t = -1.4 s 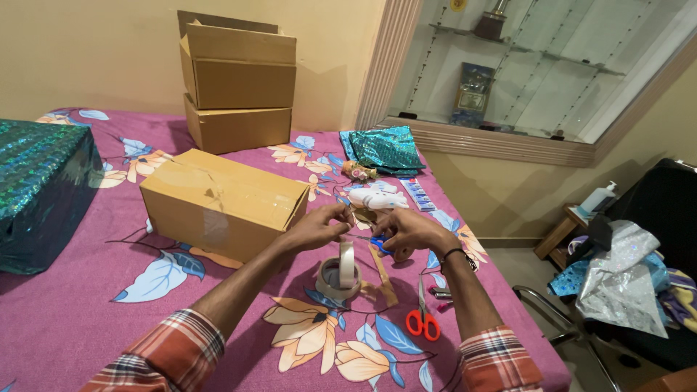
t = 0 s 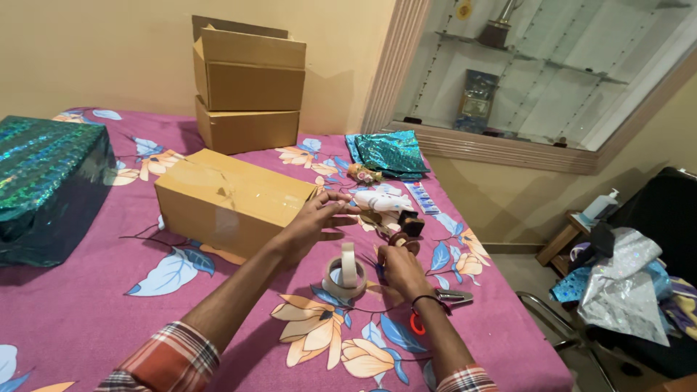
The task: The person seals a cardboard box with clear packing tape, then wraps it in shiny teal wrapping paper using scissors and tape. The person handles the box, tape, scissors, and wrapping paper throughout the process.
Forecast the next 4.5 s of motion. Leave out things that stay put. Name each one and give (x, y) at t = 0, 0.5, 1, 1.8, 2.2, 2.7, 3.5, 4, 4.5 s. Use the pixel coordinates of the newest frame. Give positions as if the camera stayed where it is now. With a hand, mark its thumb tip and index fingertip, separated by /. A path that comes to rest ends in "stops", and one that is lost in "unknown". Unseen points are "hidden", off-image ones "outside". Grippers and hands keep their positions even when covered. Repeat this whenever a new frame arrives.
left hand: (342, 203)/(348, 202) (305, 196)/(322, 196) (267, 210)/(285, 209) (267, 201)/(267, 189) (263, 216)/(264, 197) (261, 217)/(264, 199) (261, 216)/(265, 197) (263, 218)/(277, 203) (264, 217)/(276, 204)
right hand: (388, 268)/(384, 261) (343, 216)/(344, 202) (278, 219)/(275, 212) (317, 203)/(321, 205) (310, 200)/(314, 199) (309, 200)/(310, 202) (286, 200)/(291, 198) (289, 204)/(288, 200) (294, 205)/(291, 200)

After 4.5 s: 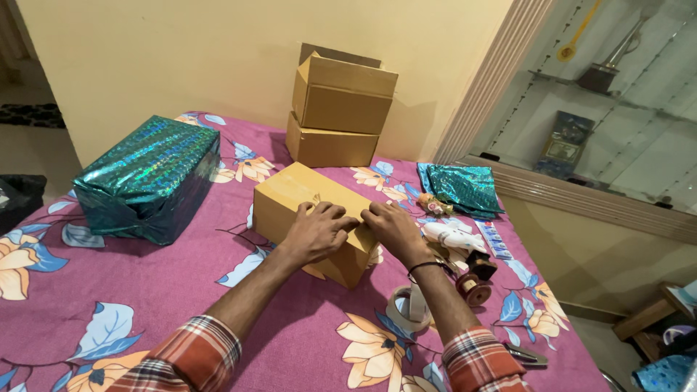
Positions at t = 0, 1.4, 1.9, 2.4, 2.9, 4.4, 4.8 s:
left hand: (344, 232)/(355, 220) (344, 234)/(348, 223) (340, 231)/(345, 213) (342, 231)/(345, 214) (342, 230)/(346, 214) (341, 230)/(344, 210) (340, 229)/(339, 207)
right hand: (372, 225)/(370, 220) (370, 232)/(363, 224) (366, 227)/(377, 206) (366, 242)/(376, 230) (352, 240)/(361, 219) (353, 246)/(361, 218) (345, 256)/(364, 215)

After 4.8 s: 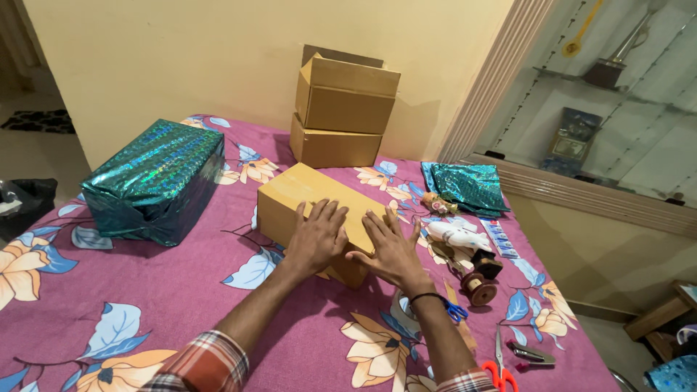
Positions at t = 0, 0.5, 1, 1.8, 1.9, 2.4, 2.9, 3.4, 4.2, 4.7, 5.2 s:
closed brown cardboard box: (322, 221) (324, 222) (324, 222) (324, 222) (324, 222) (328, 222) (336, 225) (338, 223) (349, 211) stops
left hand: (342, 231)/(342, 209) (337, 240)/(330, 210) (334, 241)/(307, 206) (336, 242)/(307, 206) (336, 244)/(302, 212) (321, 215)/(291, 196) (317, 215)/(316, 198) (317, 233)/(301, 217) (322, 216)/(309, 196) (432, 284)/(432, 253) (429, 272)/(427, 267)
right hand: (347, 258)/(366, 217) (346, 259)/(366, 214) (373, 232)/(397, 203) (378, 228)/(390, 200) (391, 213)/(403, 196) (382, 224)/(384, 234) (358, 238)/(379, 234) (374, 243)/(385, 234) (453, 277)/(452, 271) (444, 289)/(439, 290) (424, 293)/(420, 293)

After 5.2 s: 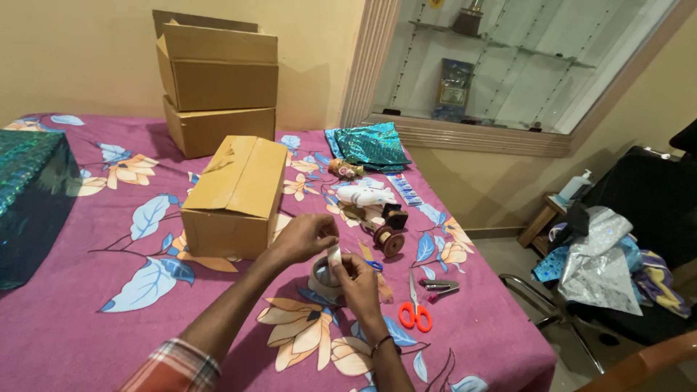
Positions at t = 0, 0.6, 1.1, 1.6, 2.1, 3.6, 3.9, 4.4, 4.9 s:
small blue-handled scissors: (371, 264) (371, 264) (371, 264) (371, 264) (371, 264) (378, 244) (373, 252) (357, 256) (367, 248)
left hand: (334, 240)/(332, 236) (335, 252)/(331, 246) (332, 240)/(328, 234) (333, 227)/(328, 225) (335, 227)/(330, 220) (333, 229)/(327, 221) stops
right hand: (334, 262)/(331, 262) (335, 265)/(331, 266) (333, 265)/(330, 268) (333, 273)/(333, 280) (332, 281)/(330, 278) (378, 251)/(378, 238) (372, 252)/(371, 240) (352, 267)/(352, 246) (370, 265)/(359, 239)

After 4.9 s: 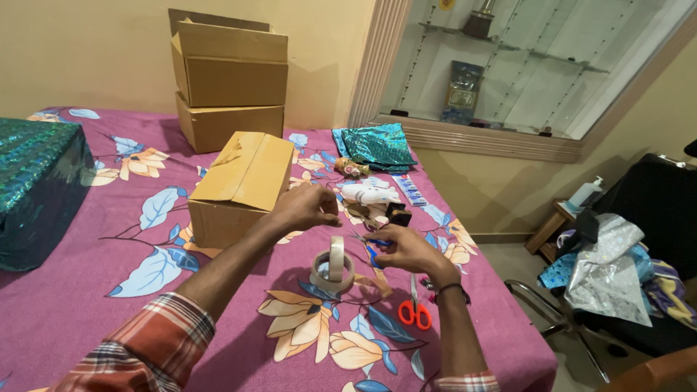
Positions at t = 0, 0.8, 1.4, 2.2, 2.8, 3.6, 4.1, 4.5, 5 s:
narrow clear tape roll: (337, 259) (337, 259) (337, 259) (337, 259) (337, 259) (337, 259) (335, 261) (337, 260) (316, 265)
small blue-handled scissors: (371, 245) (366, 241) (369, 239) (370, 240) (370, 241) (369, 266) hidden hidden hidden
left hand: (339, 226)/(330, 217) (339, 228)/(330, 215) (339, 229)/(330, 215) (342, 229)/(331, 217) (341, 228)/(330, 221) (335, 223)/(331, 227) (334, 224)/(329, 225) (328, 207)/(322, 212) (309, 208)/(311, 219)
right hand: (375, 262)/(364, 235) (374, 251)/(357, 237) (374, 248)/(359, 235) (379, 249)/(363, 237) (380, 249)/(367, 239) (369, 280)/(374, 263) (335, 244)/(339, 231) (339, 244)/(341, 240) (337, 219)/(337, 211)

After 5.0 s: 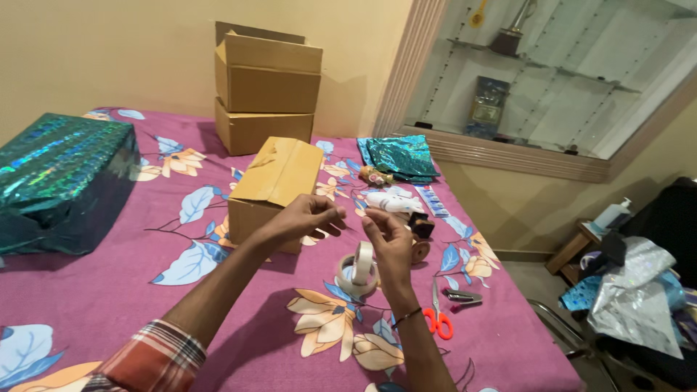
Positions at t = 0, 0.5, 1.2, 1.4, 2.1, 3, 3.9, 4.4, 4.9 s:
left hand: (341, 210)/(342, 220) (310, 212)/(314, 222) (294, 225)/(301, 217) (284, 224)/(289, 208) (261, 216)/(267, 201) (262, 219)/(260, 199) (258, 227)/(267, 207) stops
right hand: (367, 221)/(366, 214) (324, 219)/(319, 222) (306, 225)/(302, 226) (304, 225)/(301, 226) (298, 205)/(302, 205) (276, 212)/(280, 210) (274, 217)/(277, 213) (284, 222)/(283, 218) (277, 213)/(278, 208)

